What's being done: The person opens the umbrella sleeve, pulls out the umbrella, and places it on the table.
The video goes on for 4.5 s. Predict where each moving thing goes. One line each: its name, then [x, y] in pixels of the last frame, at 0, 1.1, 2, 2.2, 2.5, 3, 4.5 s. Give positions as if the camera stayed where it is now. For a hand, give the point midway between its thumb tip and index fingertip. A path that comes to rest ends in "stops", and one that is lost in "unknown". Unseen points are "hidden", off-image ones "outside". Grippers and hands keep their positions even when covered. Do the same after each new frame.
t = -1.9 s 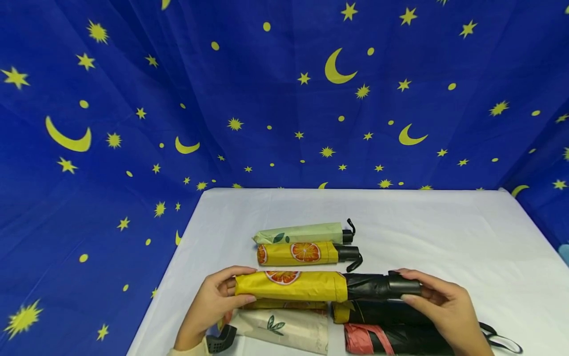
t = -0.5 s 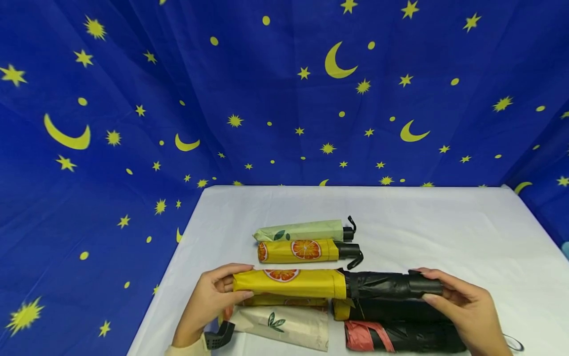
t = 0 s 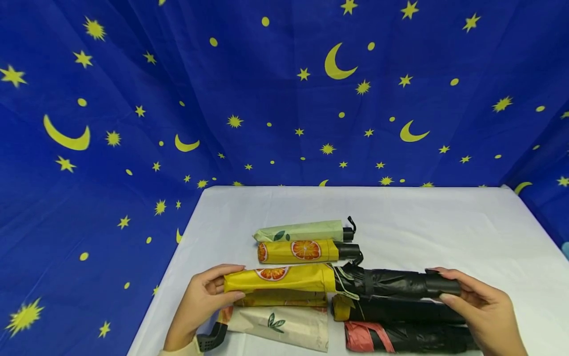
yellow orange-print umbrella sleeve: [280, 279] [264, 266] [285, 270] stops
black and green folded umbrella: [387, 283] [403, 275] [400, 280] [399, 282] [402, 286] stops
left hand: [240, 280] [224, 267] [247, 268] [244, 266] [241, 259] [250, 250] [264, 251]
right hand: [438, 282] [466, 277] [449, 281] [447, 285] [443, 285] [420, 262] [354, 251]

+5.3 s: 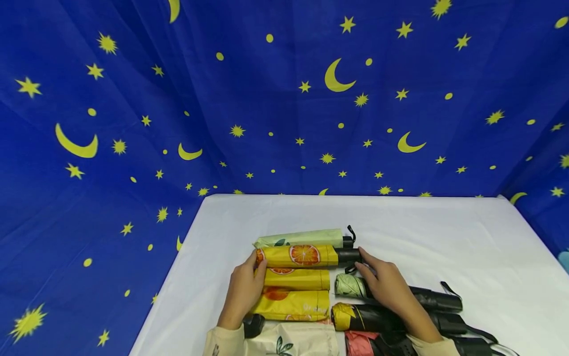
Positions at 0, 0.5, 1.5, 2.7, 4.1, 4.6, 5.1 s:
yellow orange-print umbrella sleeve: [298, 256] [299, 249] [310, 276] [303, 276] [283, 275] [280, 273] [275, 272]
black and yellow folded umbrella: [349, 256] [354, 248] [379, 278] [376, 278] [374, 275] stops
left hand: [262, 254] [258, 249] [281, 274] [274, 276] [255, 270] [253, 269] [248, 268]
right hand: [355, 254] [361, 249] [374, 275] [378, 275] [403, 271] [407, 270] [415, 270]

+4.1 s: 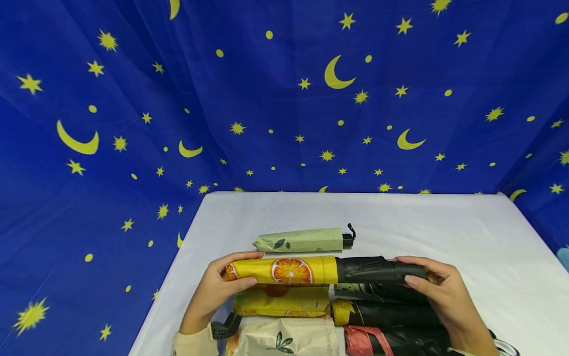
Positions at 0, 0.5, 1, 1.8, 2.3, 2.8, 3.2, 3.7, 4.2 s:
yellow orange-print umbrella sleeve: [283, 271] [280, 268] [275, 267] [270, 265] [262, 246] [276, 254] [281, 258] stops
black and yellow folded umbrella: [373, 271] [371, 263] [373, 259] [376, 263] [393, 262] [392, 263] [388, 265] [362, 265] [362, 265]
left hand: [255, 266] [253, 265] [248, 264] [242, 262] [237, 251] [254, 251] [259, 251] [253, 240] [258, 241]
right hand: [402, 267] [406, 265] [413, 265] [423, 264] [439, 259] [428, 259] [421, 266] [406, 250] [351, 237]

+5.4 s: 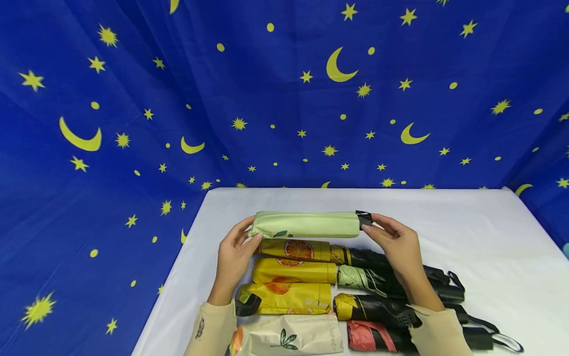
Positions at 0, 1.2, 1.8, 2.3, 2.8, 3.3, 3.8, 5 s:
light green leaf-print umbrella sleeve: [304, 224] [316, 253] [310, 250] [308, 248] [305, 242] [304, 240] [299, 238] [292, 233]
black and green folded umbrella: [365, 220] [386, 253] [385, 252] [383, 255] [383, 254] [384, 251] [383, 247] [383, 243]
left hand: [255, 226] [276, 251] [269, 251] [267, 251] [265, 251] [264, 248] [260, 246] [252, 239]
right hand: [367, 222] [380, 250] [382, 248] [379, 254] [378, 252] [384, 246] [390, 243] [412, 236]

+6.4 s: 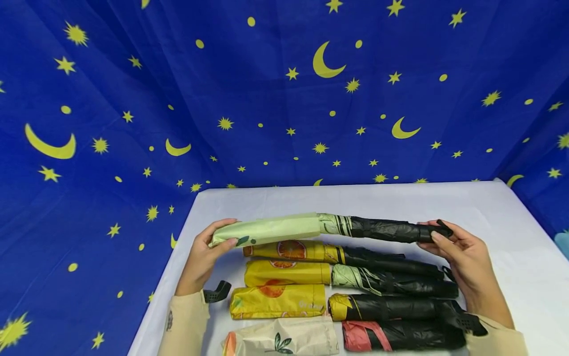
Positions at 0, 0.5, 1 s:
left hand: [233, 231] [248, 225] unknown

